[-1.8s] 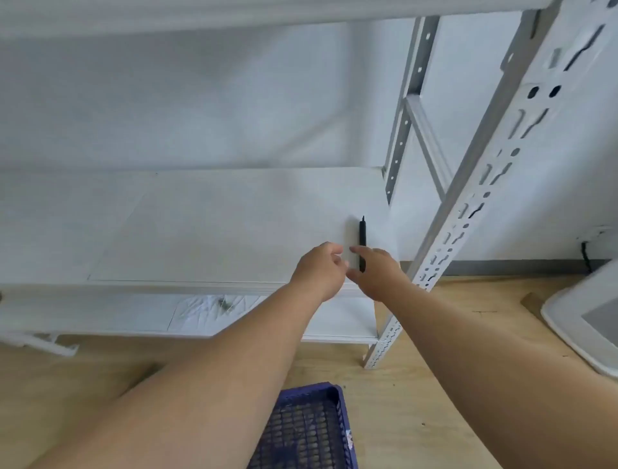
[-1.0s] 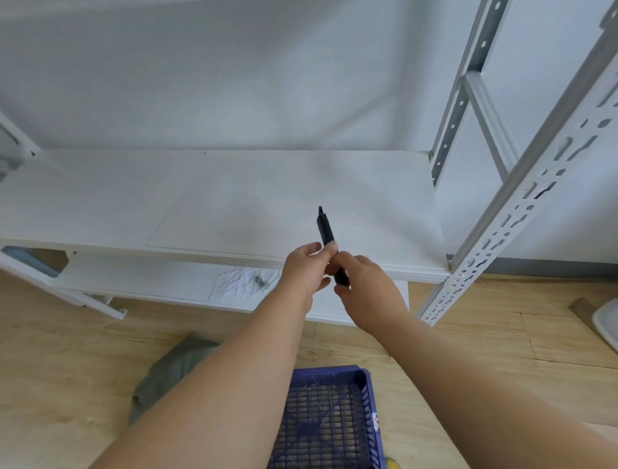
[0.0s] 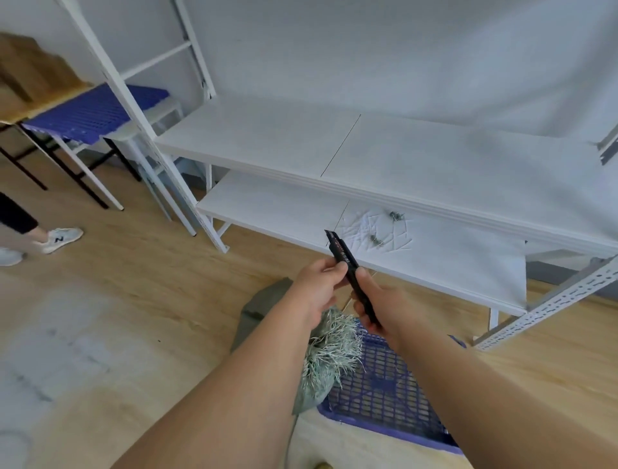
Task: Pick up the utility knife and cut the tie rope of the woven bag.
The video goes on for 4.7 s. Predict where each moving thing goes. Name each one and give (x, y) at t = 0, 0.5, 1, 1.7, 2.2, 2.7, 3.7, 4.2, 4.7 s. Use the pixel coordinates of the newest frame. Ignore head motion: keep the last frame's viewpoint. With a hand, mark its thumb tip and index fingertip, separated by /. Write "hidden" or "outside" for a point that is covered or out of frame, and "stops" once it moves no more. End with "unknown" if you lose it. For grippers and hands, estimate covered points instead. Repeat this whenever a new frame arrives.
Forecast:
black utility knife: (351, 275) (366, 320) (361, 349) (322, 373) (329, 323) (298, 318) (292, 325) (287, 323) (285, 324)
green woven bag: (304, 348) (304, 348) (304, 348) (304, 348) (286, 347) (278, 354) (265, 368) stops
left hand: (346, 266)/(350, 263) (349, 294)/(353, 290) (296, 325)/(299, 321) (285, 366)/(300, 346) (314, 335)/(310, 315) (294, 318)/(287, 317) (282, 339)/(276, 332) (274, 336)/(276, 328) (278, 338)/(273, 321)
right hand: (356, 269)/(350, 298) (367, 307)/(354, 331) (336, 340)/(348, 355) (308, 364)/(312, 361) (318, 321)/(325, 309) (288, 322)/(287, 319) (278, 327)/(285, 324) (274, 319)/(278, 327) (274, 329)/(276, 328)

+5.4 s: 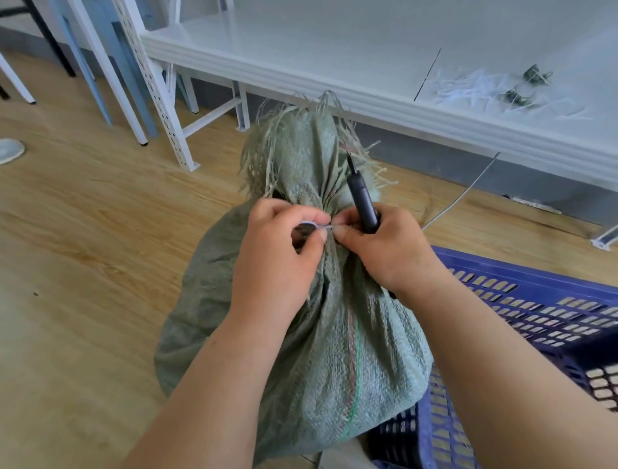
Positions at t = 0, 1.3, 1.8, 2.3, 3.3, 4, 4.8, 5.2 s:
black utility knife: (369, 219) (347, 280) (344, 281) (343, 279) (337, 276) (336, 274) (335, 275) (342, 278)
thin white tie rope: (322, 226) (302, 239) (302, 239) (301, 239) (300, 240) (300, 240) (298, 239) (305, 245)
left hand: (327, 228)/(333, 221) (317, 239)/(319, 239) (318, 237)/(319, 237) (317, 237)/(319, 238) (315, 235)/(317, 238) (317, 235)/(318, 236) (314, 236)/(316, 236) (318, 241)/(323, 238)
right hand: (333, 227)/(337, 226) (343, 296)/(335, 228) (341, 295)/(336, 228) (342, 293)/(336, 225) (342, 295)/(334, 224) (345, 293)/(333, 223) (341, 292)/(330, 223) (350, 296)/(340, 229)

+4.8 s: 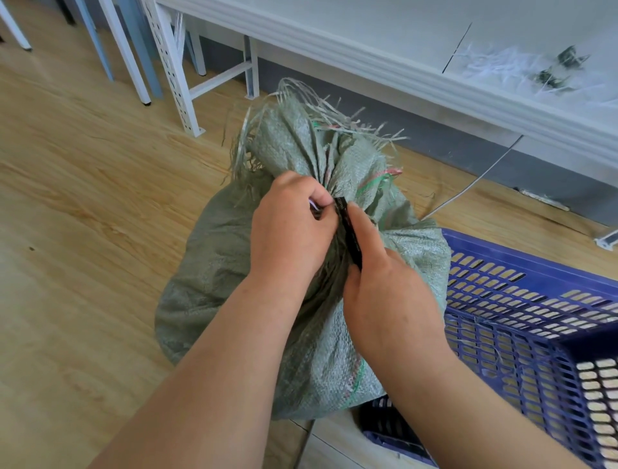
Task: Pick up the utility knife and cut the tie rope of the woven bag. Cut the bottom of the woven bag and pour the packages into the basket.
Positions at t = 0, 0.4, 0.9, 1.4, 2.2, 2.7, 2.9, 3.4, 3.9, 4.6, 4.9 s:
black utility knife: (353, 244) (360, 248) (354, 247) (356, 253) (371, 226) (368, 155) (360, 152) (365, 150) (543, 163) outside outside
thin white tie rope: (316, 205) (321, 212) (317, 208) (320, 203) (242, 112) (295, 147) (296, 155) (317, 170) (539, 128) hidden hidden
left hand: (332, 203)/(335, 203) (336, 209)/(342, 206) (328, 200)/(334, 202) (331, 197)/(338, 200) (232, 103)/(229, 100) (294, 138)/(298, 131) (307, 144)/(313, 138) (337, 167)/(314, 94) (497, 164)/(493, 148) (595, 72)/(589, 57) (563, 110)/(564, 96)
right hand: (358, 262)/(354, 188) (366, 267)/(362, 196) (360, 264)/(356, 193) (358, 264)/(355, 197) (341, 220)/(346, 213) (331, 153)/(340, 142) (330, 152)/(333, 141) (317, 166)/(329, 150) (524, 136)/(528, 143) outside outside

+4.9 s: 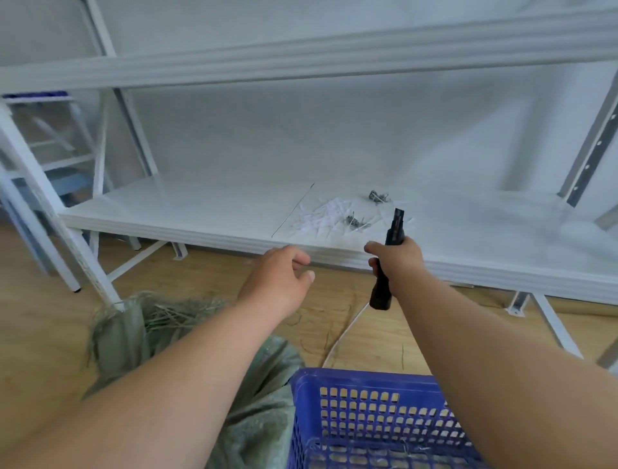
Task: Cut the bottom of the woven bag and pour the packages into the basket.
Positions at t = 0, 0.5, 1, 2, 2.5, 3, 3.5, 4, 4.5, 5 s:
black utility knife: (389, 259) (252, 393) (350, 375) (381, 434) outside (361, 428) (413, 449) (361, 408) (174, 423) (176, 385)
green woven bag: (212, 382) (212, 382) outside outside outside outside outside outside outside outside
left hand: (310, 272)/(310, 261) (124, 373)/(47, 398) (302, 417)/(304, 365) outside outside outside outside outside/(330, 455) outside/(76, 455) outside/(98, 455)
right hand: (367, 246)/(380, 243) (211, 381)/(216, 376) (327, 362)/(324, 346) (369, 457)/(372, 444) outside (378, 451)/(356, 417) outside/(422, 460) (360, 436)/(363, 427) (177, 452)/(173, 430) (176, 411)/(183, 353)

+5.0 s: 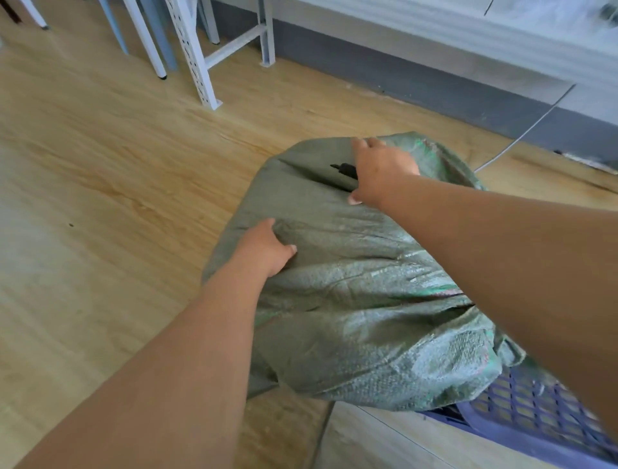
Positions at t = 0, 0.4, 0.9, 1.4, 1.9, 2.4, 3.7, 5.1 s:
black utility knife: (352, 172) (372, 168) (500, 178) (585, 117) outside hidden hidden hidden
green woven bag: (348, 276) (354, 277) (412, 299) (478, 216) outside hidden hidden hidden
left hand: (295, 242)/(269, 217) (294, 230)/(265, 199) (323, 172)/(333, 164) (430, 24)/(467, 1) outside unknown
right hand: (354, 195)/(360, 142) (380, 182)/(378, 176) (481, 187)/(481, 176) (548, 109)/(558, 64) outside unknown

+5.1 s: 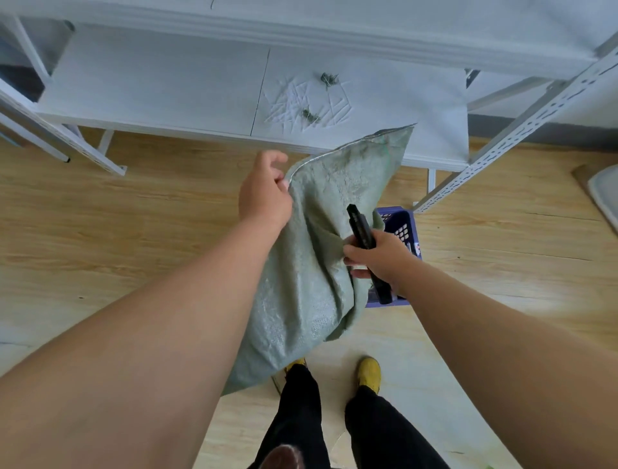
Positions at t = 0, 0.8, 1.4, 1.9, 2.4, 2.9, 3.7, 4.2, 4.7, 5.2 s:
black utility knife: (369, 251) (465, 195) (583, 151) (543, 175) (585, 175) (594, 131) (550, 167) (535, 184) (545, 173) (553, 172)
green woven bag: (309, 256) (383, 283) (459, 234) (471, 274) (463, 261) (473, 260) (478, 268) (462, 268) (464, 246) (471, 256)
left hand: (278, 179)/(285, 160) (311, 278)/(307, 267) (420, 125)/(431, 121) (500, 206)/(493, 164) (458, 155)/(450, 157) (456, 175)/(444, 172) (479, 176)/(472, 169) (446, 239)/(418, 203) (426, 140)/(444, 118) (465, 205)/(499, 128)
right hand: (344, 250)/(346, 246) (449, 197)/(449, 192) (571, 152)/(565, 145) (521, 188)/(515, 177) (584, 188)/(580, 176) (584, 144)/(581, 138) (532, 179)/(528, 142) (494, 188)/(526, 192) (508, 169)/(534, 181) (518, 159)/(532, 169)

